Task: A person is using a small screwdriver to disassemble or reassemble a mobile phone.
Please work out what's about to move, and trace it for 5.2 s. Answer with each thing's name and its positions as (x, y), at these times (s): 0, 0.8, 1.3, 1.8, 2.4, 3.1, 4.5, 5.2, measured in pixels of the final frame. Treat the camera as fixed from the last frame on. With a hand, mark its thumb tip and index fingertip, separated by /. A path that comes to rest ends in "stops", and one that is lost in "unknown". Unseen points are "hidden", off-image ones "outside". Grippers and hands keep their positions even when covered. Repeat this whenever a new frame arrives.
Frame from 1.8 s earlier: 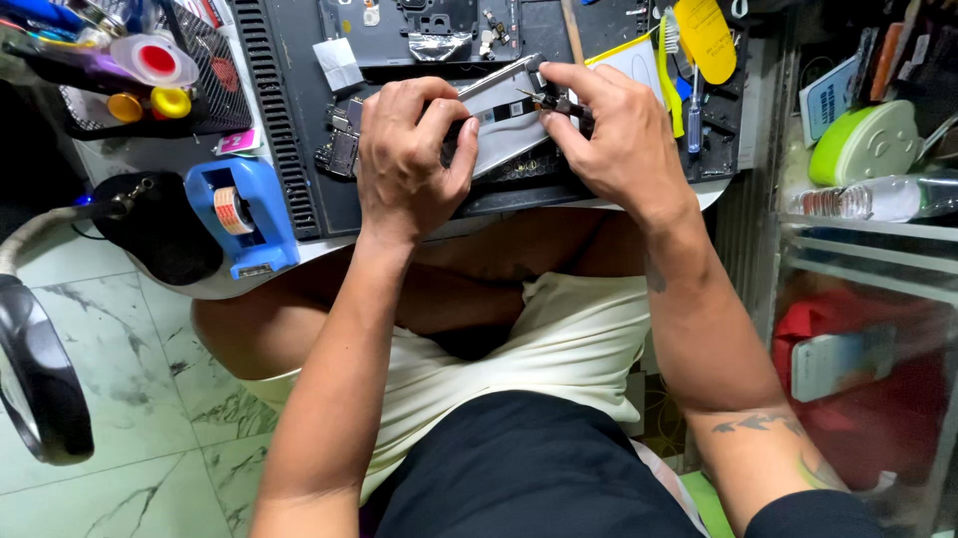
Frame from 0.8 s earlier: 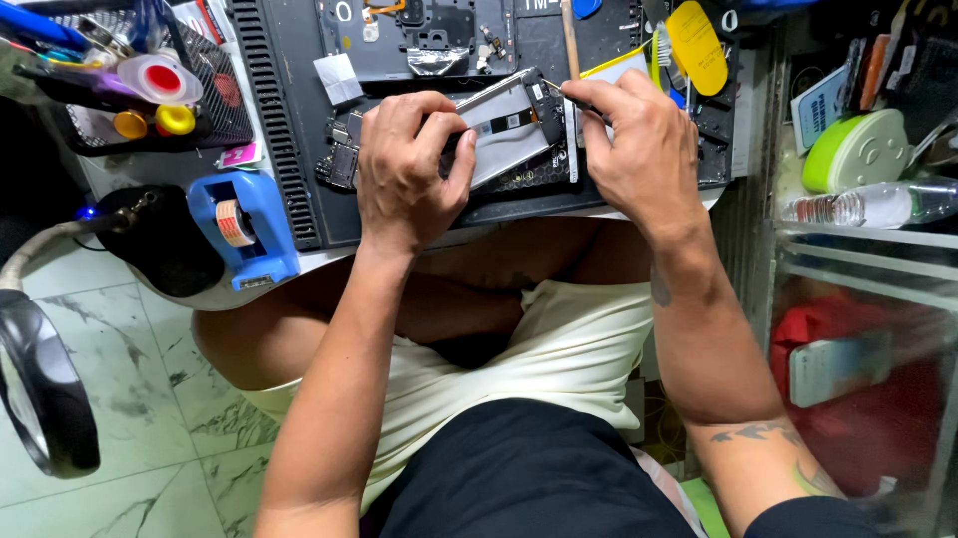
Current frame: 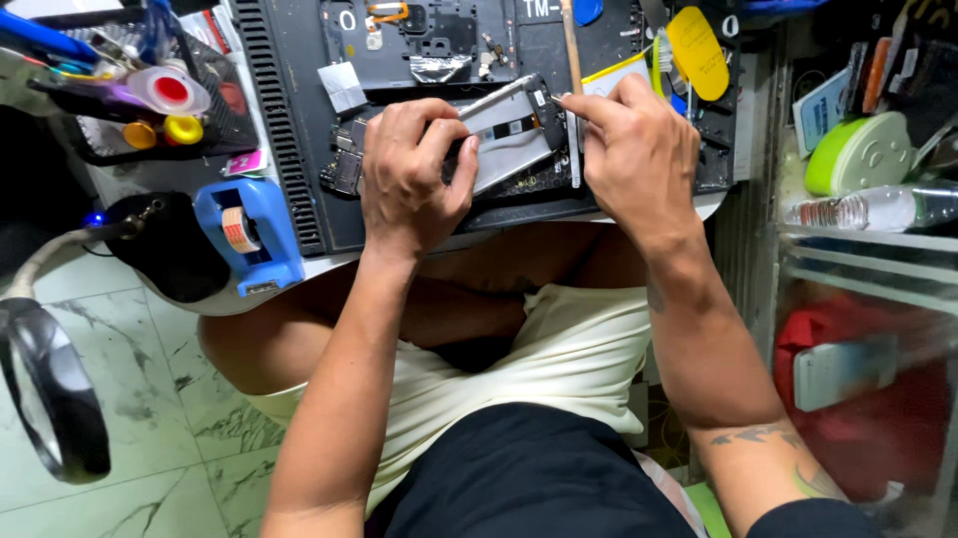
black precision screwdriver: (561, 102) (561, 100) (562, 100) (561, 98) (561, 100) (576, 113) (628, 65) (644, 70)
left hand: (471, 135)/(462, 138) (473, 137)/(463, 140) (473, 137)/(463, 140) (471, 135)/(462, 138) (473, 135)/(463, 138) (472, 136)/(463, 136) (506, 150)/(480, 126) (524, 178)/(490, 92)
right hand: (590, 122)/(565, 97) (597, 124)/(571, 95) (594, 129)/(574, 101) (595, 129)/(572, 100) (594, 131)/(570, 100) (584, 122)/(565, 90) (608, 55)/(619, 17) (597, 69)/(620, 49)

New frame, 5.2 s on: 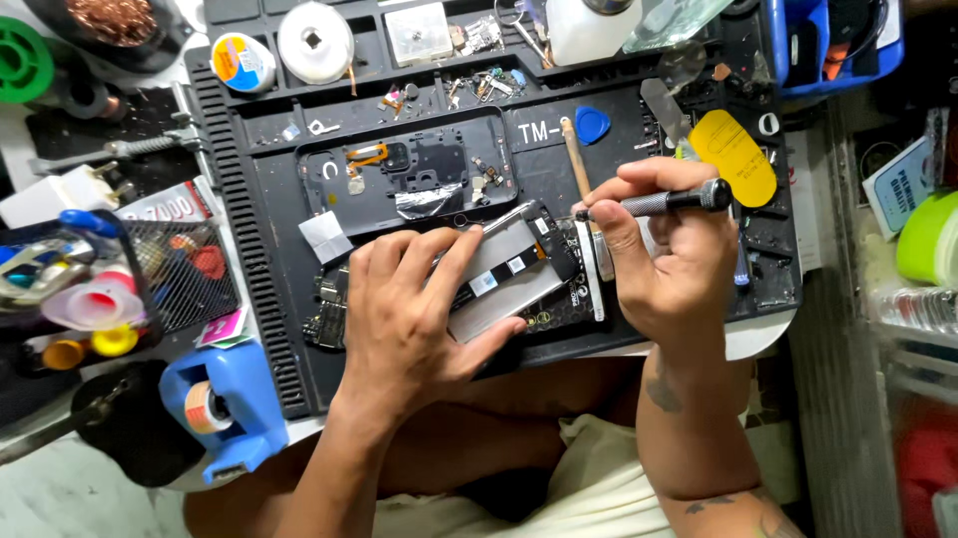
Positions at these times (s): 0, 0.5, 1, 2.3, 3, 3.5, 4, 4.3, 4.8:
black precision screwdriver: (659, 202) (634, 198) (634, 198) (628, 191) (620, 196) (599, 178) (583, 196) (579, 195) (594, 185)
right hand: (598, 204)/(625, 178) (582, 197)/(603, 183) (583, 195)/(605, 180) (589, 188)/(660, 141) (609, 188)/(623, 103) (581, 178)/(535, 109) (567, 165)/(556, 130) (558, 179)/(565, 115) (586, 185)/(571, 116)

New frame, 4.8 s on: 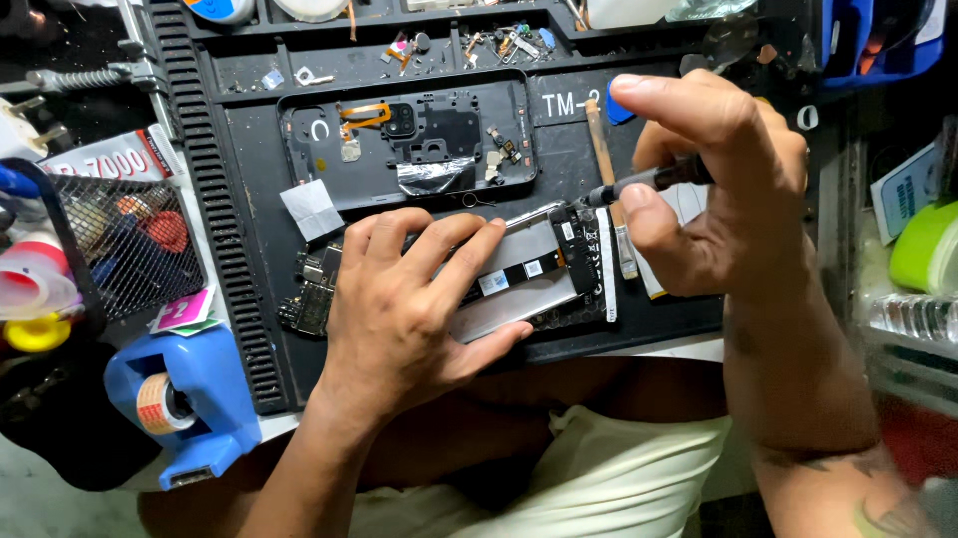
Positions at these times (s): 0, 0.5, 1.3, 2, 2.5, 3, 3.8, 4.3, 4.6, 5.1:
black precision screwdriver: (644, 181) (657, 170) (646, 162) (652, 161) (655, 160) (656, 157) (657, 155) (656, 156) (659, 155) (664, 153)
right hand: (633, 179)/(626, 94) (610, 147)/(639, 80) (642, 162)/(648, 77) (635, 169)/(645, 70) (635, 148)/(647, 65) (608, 147)/(647, 67) (609, 161)/(653, 61) (636, 165)/(661, 50) (631, 159)/(660, 52) (633, 143)/(665, 49)

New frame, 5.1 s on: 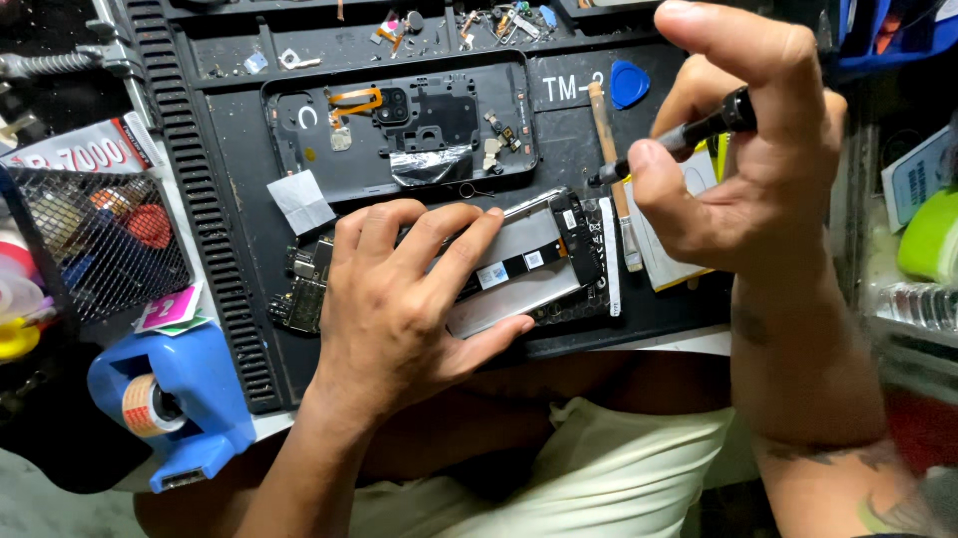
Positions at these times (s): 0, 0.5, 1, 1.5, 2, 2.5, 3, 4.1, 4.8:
black precision screwdriver: (674, 140) (693, 128) (731, 113) (703, 126) (656, 143) (711, 196) (686, 176) (701, 182) (656, 222)
opened phone chassis with silver battery bay: (470, 281) (468, 281) (470, 281) (468, 283) (460, 292) (473, 317) (444, 326) (460, 312) (461, 303)
left hand: (532, 316)/(495, 213) (532, 317)/(493, 211) (534, 315)/(495, 213) (533, 317)/(493, 215) (524, 324)/(491, 223) (529, 358)/(512, 262) (525, 357)/(474, 262) (532, 341)/(445, 259) (532, 338)/(446, 242)
right hand: (640, 130)/(676, 27) (652, 113)/(713, 8) (701, 86)/(791, 4) (681, 91)/(733, 6) (637, 109)/(667, 22) (695, 171)/(781, 90) (669, 153)/(803, 84) (721, 170)/(748, 140) (645, 204)/(710, 129)

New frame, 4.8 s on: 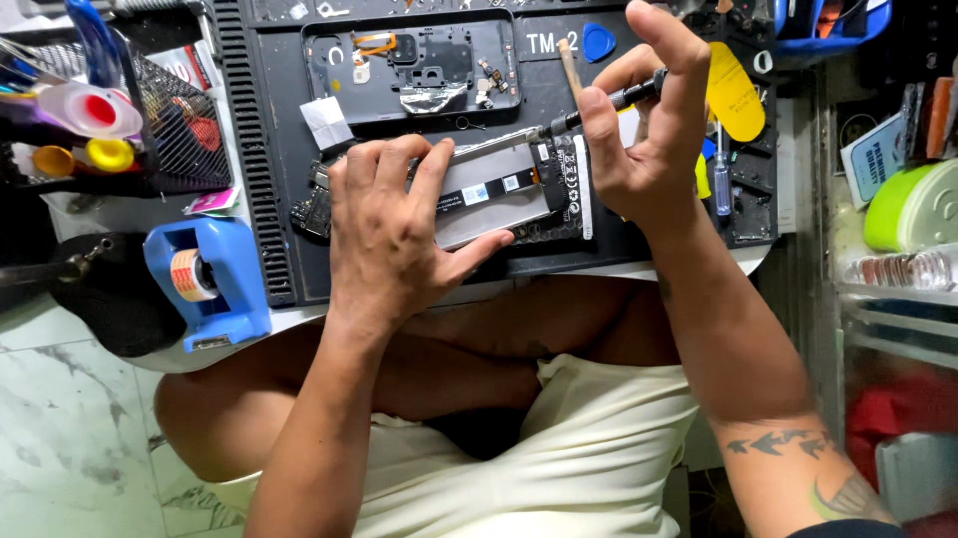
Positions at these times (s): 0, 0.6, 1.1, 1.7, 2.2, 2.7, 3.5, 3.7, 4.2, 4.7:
black precision screwdriver: (603, 105) (606, 74) (620, 61) (623, 65) (619, 64) (627, 60) (620, 64) (614, 69) (609, 69) (619, 63)
right hand: (595, 91)/(635, 18) (605, 52)/(641, 3) (607, 52)/(637, 2) (609, 35)/(647, 7) (607, 41)/(642, 2) (625, 31)/outside (614, 44)/(636, 17) (610, 54)/(629, 25) (594, 54)/(628, 41) (619, 64)/outside

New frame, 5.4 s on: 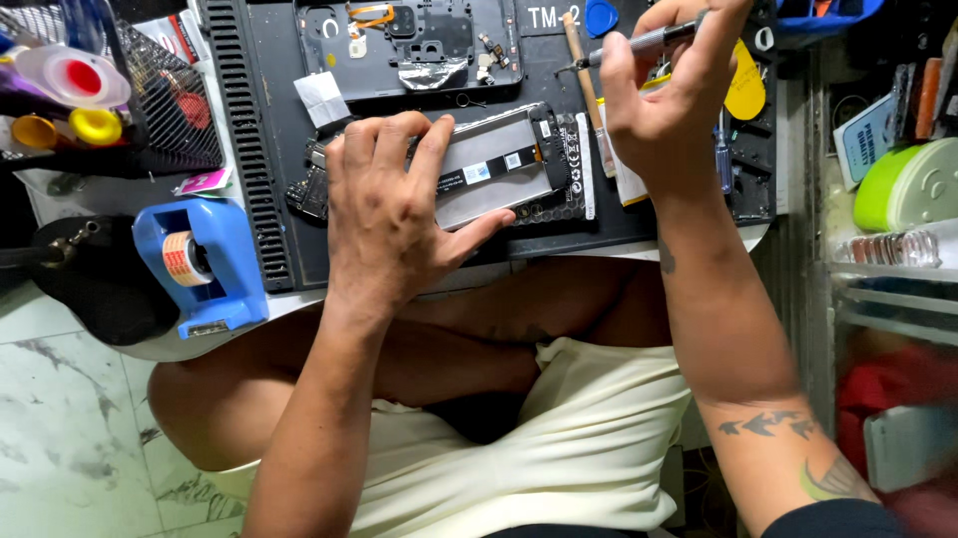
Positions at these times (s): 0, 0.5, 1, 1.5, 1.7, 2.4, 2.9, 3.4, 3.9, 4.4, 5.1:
black precision screwdriver: (636, 45) outside (649, 47) (623, 45) (627, 45) (677, 50) (745, 37) (691, 59) (652, 84) (632, 84) (619, 77)
opened phone chassis with silver battery bay: (454, 178) (459, 170) (463, 153) (459, 150) (459, 151) (532, 149) (532, 149) (508, 150) (468, 161) (460, 152) (461, 152)
left hand: (516, 213)/(445, 124) (522, 213)/(457, 123) (504, 150)/(461, 104) (526, 183)/(465, 100) (512, 169)/(465, 100) (557, 70)/(557, 82) (548, 51)/(566, 49) (539, 182)/(500, 120) (518, 209)/(478, 110) (515, 198)/(471, 112) (514, 190)/(475, 118)
right hand: (627, 40)/outside outside (617, 42)/outside (599, 51)/outside (602, 49)/outside (643, 46)/outside (720, 24)/outside (662, 56)/outside (620, 96)/outside (605, 91)/(669, 6) (581, 87)/(634, 24)

